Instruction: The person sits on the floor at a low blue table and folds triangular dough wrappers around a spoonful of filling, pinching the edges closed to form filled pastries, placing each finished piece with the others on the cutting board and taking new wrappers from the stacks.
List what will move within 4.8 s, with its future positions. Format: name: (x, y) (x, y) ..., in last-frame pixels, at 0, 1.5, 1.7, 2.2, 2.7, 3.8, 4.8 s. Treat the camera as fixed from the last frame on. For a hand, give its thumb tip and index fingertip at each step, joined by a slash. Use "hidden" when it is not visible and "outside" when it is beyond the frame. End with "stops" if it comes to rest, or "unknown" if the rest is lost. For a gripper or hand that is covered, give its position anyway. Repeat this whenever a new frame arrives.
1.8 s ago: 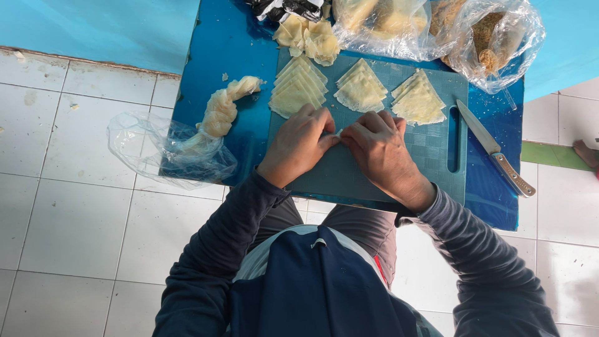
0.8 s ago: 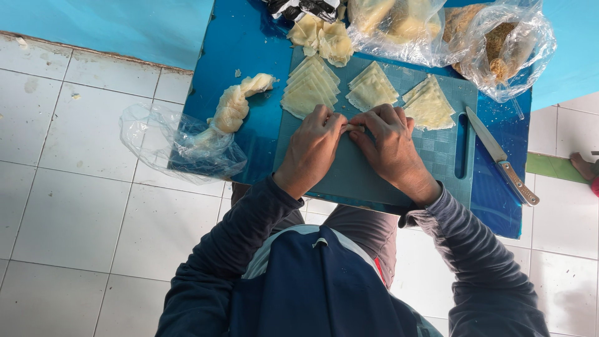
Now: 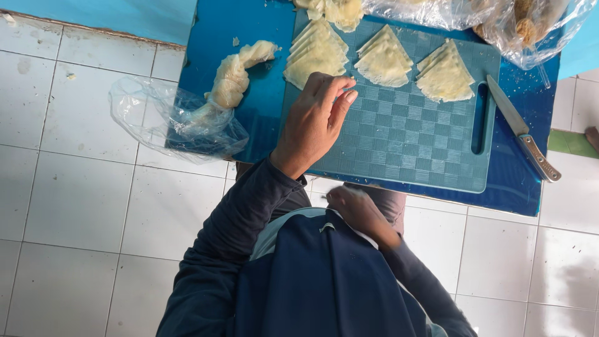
triangular dough wrapper: (447, 80) (446, 63) (443, 67) (445, 68) (464, 69) (385, 134) (373, 137)
left hand: (354, 96)/(350, 81) (362, 105)/(359, 91) (393, 122)/(394, 103) (422, 114)/(432, 86) (420, 117)/(423, 86) (368, 149)/(362, 105) (351, 135)/(348, 122)
right hand: (325, 196)/(328, 193) (453, 72)/(455, 71) (443, 81)/(445, 76) (446, 80)/(448, 76) (480, 61)/(471, 61) (417, 134)/(415, 124) (535, 44)/(543, 39)

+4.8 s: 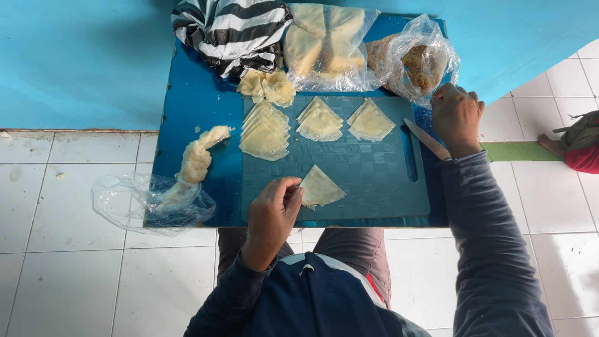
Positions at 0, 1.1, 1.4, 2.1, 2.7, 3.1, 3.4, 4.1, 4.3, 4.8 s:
small clear plastic spoon: (429, 88) (425, 83) (425, 81) (334, 185) (330, 189) (430, 85) hidden hidden hidden hidden
left hand: (302, 190)/(297, 180) (303, 190)/(298, 180) (303, 190)/(299, 179) (301, 189)/(297, 179) (300, 189)/(298, 179) (303, 190)/(300, 180) (303, 190)/(300, 181) (311, 194)/(312, 185) (309, 197)/(311, 183) (313, 199)/(314, 187)
right hand: (431, 95)/(435, 91) (425, 78)/(424, 77) (433, 80)/(431, 82) (350, 190)/(346, 184) (350, 199)/(342, 187) (447, 104)/(443, 103) (415, 116)/(419, 106) (343, 194)/(342, 189) (336, 194)/(333, 189) (324, 198)/(321, 190)

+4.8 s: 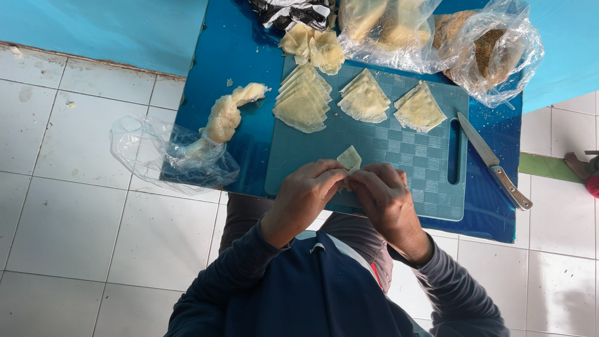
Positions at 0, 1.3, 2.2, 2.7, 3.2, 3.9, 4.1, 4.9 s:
triangular dough wrapper: (349, 165) (351, 164) (348, 160) (349, 155) (348, 151) (347, 139) (349, 139) (355, 152)
left hand: (341, 184)/(346, 172) (347, 164)/(345, 155) (346, 165)/(341, 151) (345, 158)/(340, 155) (344, 153)/(335, 148) (336, 148)/(340, 131) (339, 143)/(339, 131) (344, 150)/(344, 142)
right hand: (353, 185)/(352, 176) (358, 169)/(358, 161) (353, 170)/(356, 165) (351, 166)/(356, 159) (357, 163)/(353, 155) (345, 161)/(352, 118) (352, 153)/(354, 126) (348, 167)/(358, 143)

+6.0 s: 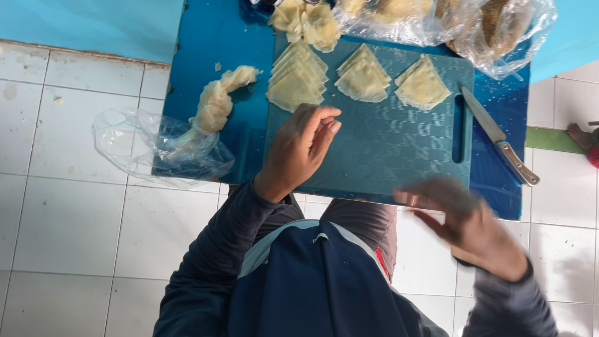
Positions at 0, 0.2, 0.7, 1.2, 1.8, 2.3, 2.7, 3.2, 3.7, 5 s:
triangular dough wrapper: (363, 81) (363, 81) (361, 73) (404, 77) (356, 129) stops
small clear plastic spoon: hidden hidden hidden hidden hidden (495, 46) (499, 40) (418, 99) (364, 128) hidden
right hand: (406, 213)/(400, 191) (375, 124)/(379, 106) (370, 77)/(368, 77) (413, 68)/(409, 73) (512, 49)/(516, 47) (495, 48)/(494, 45) (513, 42)/(513, 37) (444, 109)/(437, 105) (385, 132)/(381, 126) (452, 101)/(461, 85)

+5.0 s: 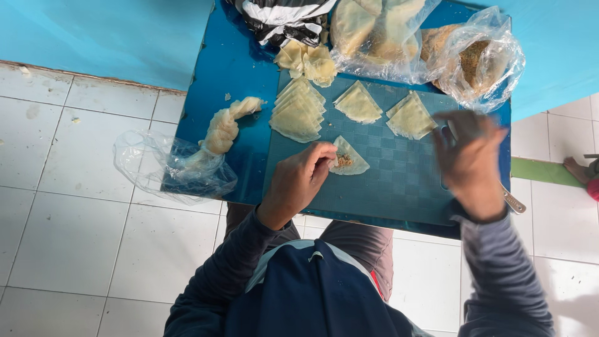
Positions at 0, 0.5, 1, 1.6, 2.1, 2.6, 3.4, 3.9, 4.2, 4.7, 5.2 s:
triangular dough wrapper: (347, 158) (346, 158) (344, 156) (342, 154) (342, 151) (341, 154) (339, 149) (340, 147) (341, 144) (341, 146) (339, 141)
left hand: (331, 162)/(332, 148) (337, 165)/(336, 151) (337, 167)/(336, 155) (334, 168)/(339, 155) (341, 174)/(338, 165) (339, 154)/(338, 150) (338, 160)/(334, 155) (340, 155)/(331, 148) (339, 149)/(330, 143) (337, 150)/(332, 144) (332, 141)/(330, 137)
right hand: (438, 134)/(445, 120) (365, 171)/(366, 163) (365, 165)/(364, 157) (348, 169)/(347, 162) (352, 175)/(348, 161) (352, 153)/(352, 149) (345, 159)/(346, 152) (346, 157)/(347, 150) (346, 158)/(343, 144) (343, 156)/(343, 140) (347, 149)/(344, 138)

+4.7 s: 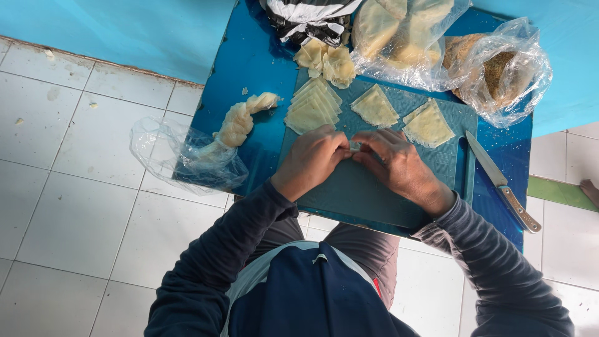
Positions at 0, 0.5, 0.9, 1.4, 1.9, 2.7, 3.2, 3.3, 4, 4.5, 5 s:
triangular dough wrapper: (354, 149) (352, 144) (348, 136) (350, 134) (349, 254) hidden hidden hidden hidden hidden hidden
triangular dough wrapper: (310, 115) (310, 115) (310, 115) (310, 115) (310, 115) (310, 115) (310, 115) (310, 115) (312, 106) (349, 111) (378, 157)
left hand: (349, 152)/(344, 146) (346, 143)/(344, 139) (334, 125)/(338, 113) (333, 122)/(332, 112) (334, 123)/(335, 113) (334, 123)/(333, 111) (314, 115)/(316, 101) (307, 112)/(308, 97) (290, 111)/(291, 103) (299, 118)/(299, 110) (363, 153)/(357, 137)
right hand: (355, 160)/(356, 143) (360, 153)/(357, 141) (353, 151)/(352, 121) (354, 142)/(354, 126) (348, 261)/(348, 245) (348, 232)/(346, 225) (409, 171)/(411, 154) (387, 145)/(389, 132) (306, 136)/(309, 129) (366, 105)/(362, 104) (382, 185)/(374, 169)

